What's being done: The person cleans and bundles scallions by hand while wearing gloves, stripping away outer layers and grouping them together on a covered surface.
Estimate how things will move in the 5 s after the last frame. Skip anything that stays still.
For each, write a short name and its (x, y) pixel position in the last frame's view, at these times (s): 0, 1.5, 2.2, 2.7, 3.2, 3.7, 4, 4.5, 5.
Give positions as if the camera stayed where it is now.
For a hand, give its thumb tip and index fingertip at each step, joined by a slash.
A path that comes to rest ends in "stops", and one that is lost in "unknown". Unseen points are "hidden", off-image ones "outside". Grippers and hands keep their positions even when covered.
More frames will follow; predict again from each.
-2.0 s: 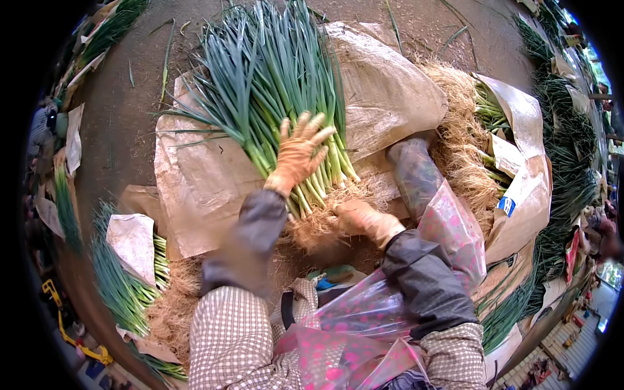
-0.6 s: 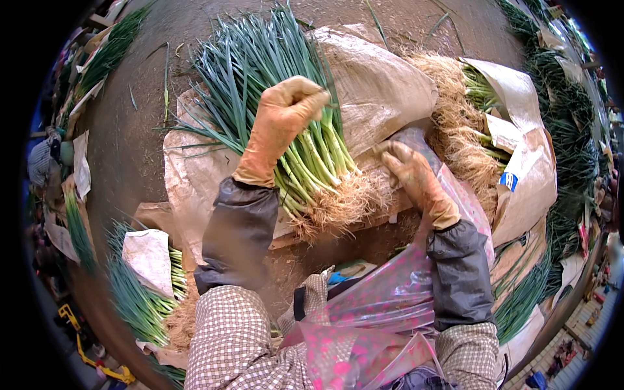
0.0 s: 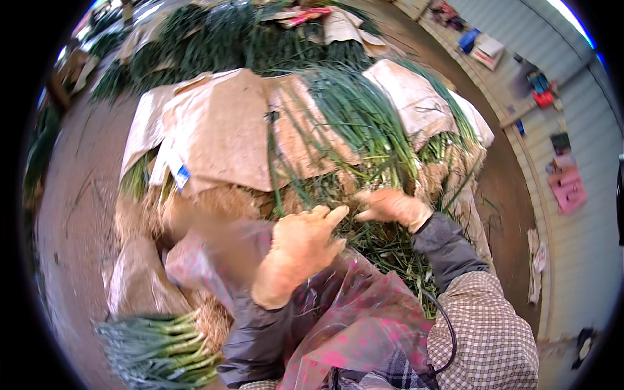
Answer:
small scallion bunch: (369, 127) (335, 145) (338, 159) (354, 155) (351, 180) (358, 178) (349, 175) (345, 182) (337, 183)
scallion clump with brown roots: hidden (325, 137) (361, 147) (370, 149) stops
left hand: (342, 239)/(342, 212) (313, 203)/(298, 193) (351, 226)/(342, 216) (353, 229)/(348, 221) (352, 242)/(354, 236) (349, 241)/(343, 230) (330, 234)/(331, 231) (331, 241)/(338, 241) (317, 246)/(323, 243)
right hand: (360, 220)/(357, 196) (352, 221)/(362, 200) (393, 185)/(400, 166) (347, 210)/(344, 214) (336, 185)/(332, 196) (351, 191)/(346, 200) (376, 221)/(368, 228) (334, 187)/(327, 197) (359, 238)/(358, 246)

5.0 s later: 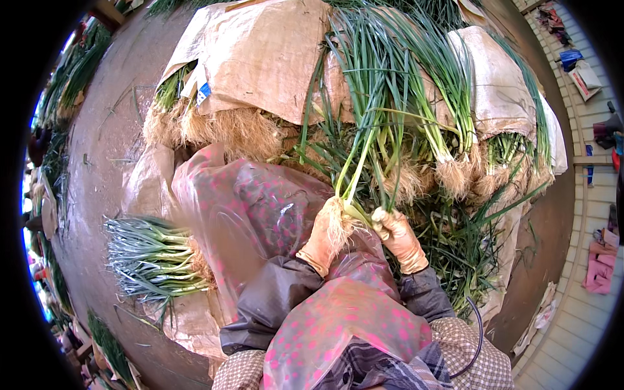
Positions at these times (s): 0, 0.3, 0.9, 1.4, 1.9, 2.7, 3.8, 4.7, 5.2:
small scallion bunch: (363, 138) (361, 138) (355, 145) (336, 131) (353, 139) (151, 117) hidden hidden hidden
thick scallion bunch: hidden hidden hidden hidden hidden (371, 110) (358, 163) (340, 158) (323, 158)
left hand: (335, 200)/(342, 199) (335, 197)/(340, 197) (347, 198)/(350, 202) (301, 190)/(305, 190) (311, 217)/(314, 193) (79, 205)/(75, 185) (381, 219)/(377, 211) (360, 191)/(364, 188) (345, 187)/(349, 180)
right hand: (381, 211)/(377, 219) (366, 172)/(358, 184) (357, 246)/(356, 242) (360, 196)/(373, 158) (430, 299)/(431, 298) (436, 142)/(432, 145) (389, 154)/(390, 167) (374, 169)/(371, 179) (402, 244)/(404, 243)

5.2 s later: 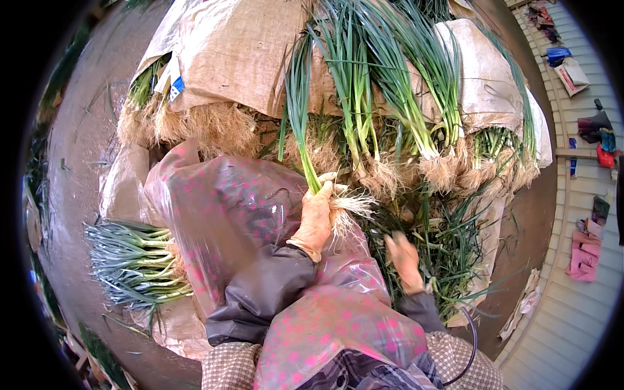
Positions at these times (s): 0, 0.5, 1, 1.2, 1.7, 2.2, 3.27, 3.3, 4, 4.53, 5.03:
thick scallion bunch: (304, 151) (327, 155) (342, 150) (332, 141) (336, 144) (327, 143) (327, 139) (325, 142) (325, 144) (334, 147) (327, 139)
left hand: (329, 183)/(333, 176) (357, 188)/(351, 182) (345, 192)/(344, 188) (333, 182)/(333, 179) (345, 193)/(347, 178) (329, 191)/(332, 188) (329, 190)/(331, 180) (329, 190)/(331, 180) (325, 185)/(333, 182) (332, 190)/(339, 185) (330, 192)/(329, 178)
right hand: (387, 239)/(389, 237) (387, 126)/(387, 135) (364, 213)/(365, 209) (354, 262)/(356, 262) (428, 202)/(424, 199) (362, 141)/(362, 139) (334, 156)/(338, 155) (338, 161)/(342, 157) (355, 178)/(352, 176) (343, 195)/(338, 188) (338, 180)/(336, 159)

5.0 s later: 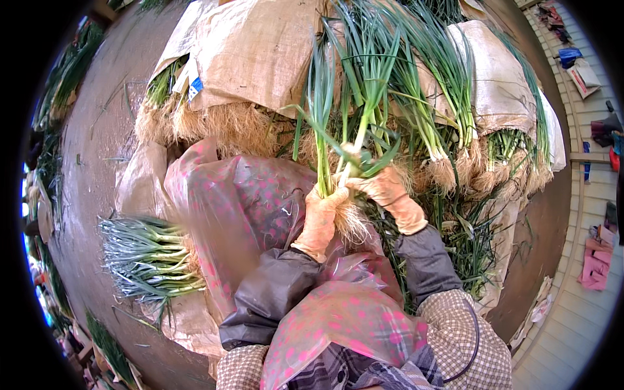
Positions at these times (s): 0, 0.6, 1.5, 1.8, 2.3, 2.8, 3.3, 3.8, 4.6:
thick scallion bunch: (343, 141) (346, 139) (344, 141) (335, 138) (340, 142) (353, 159) (283, 141) (318, 134) (338, 138)
left hand: (345, 191)/(345, 178) (350, 193)/(350, 181) (341, 191)/(354, 185) (342, 188)/(351, 191) (351, 197)/(364, 198) (363, 225)/(373, 218) (280, 215)/(299, 203) (348, 180)/(346, 175) (360, 193)/(354, 189)
right hand: (353, 180)/(352, 160) (345, 184)/(349, 184) (434, 292)/(447, 288) (350, 191)/(348, 194) (375, 217)/(372, 215) (371, 134)/(363, 126) (418, 24)/(420, 18) (365, 146)/(363, 150) (367, 127)/(381, 133)

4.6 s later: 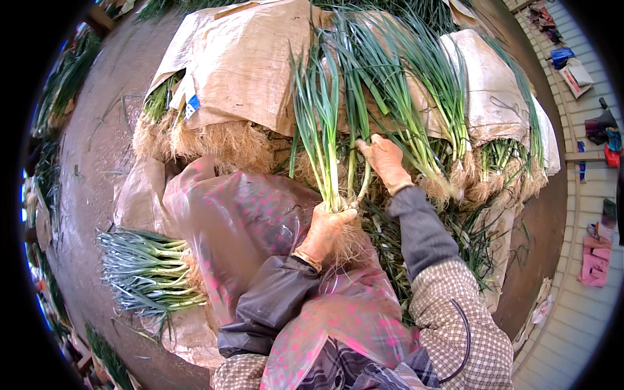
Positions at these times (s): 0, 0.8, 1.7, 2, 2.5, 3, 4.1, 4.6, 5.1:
thick scallion bunch: (331, 156) (327, 155) (320, 154) (322, 158) (324, 155) (319, 158) (326, 169) (319, 167) (327, 164)
left hand: (355, 210)/(349, 207) (349, 201)/(348, 195) (341, 198)/(337, 190) (334, 201)/(332, 194) (342, 200)/(335, 196) (338, 203)/(334, 197) (343, 240)/(342, 220) (337, 234)/(345, 212) (351, 222)/(350, 212)
right hand: (360, 143)/(374, 149) (350, 155)/(355, 165) (396, 256)/(411, 259) (338, 197)/(333, 204) (385, 239)/(393, 220) (373, 190)/(363, 193) (365, 128)/(384, 118) (412, 279)/(414, 272) (421, 185)/(420, 186)

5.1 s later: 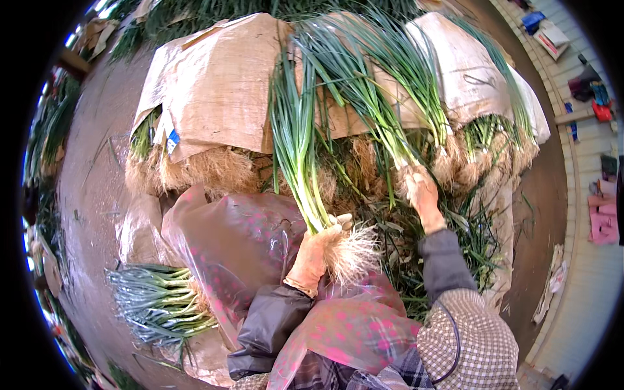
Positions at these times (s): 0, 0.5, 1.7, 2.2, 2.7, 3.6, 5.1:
thick scallion bunch: (304, 175) (312, 186) (308, 182) (313, 177) (318, 174) (319, 177) (331, 174)
left hand: (337, 227)/(336, 218) (321, 234)/(334, 226) (314, 223)/(323, 216) (317, 221)/(328, 215) (337, 220)/(343, 215) (346, 223)/(345, 214) (357, 225)/(365, 212)
right hand: (406, 177)/(406, 178) (350, 177)/(328, 185) (339, 246)/(340, 250) (375, 225)/(364, 219) (348, 206)/(343, 210) (343, 204)/(334, 214) (359, 258)/(363, 211)

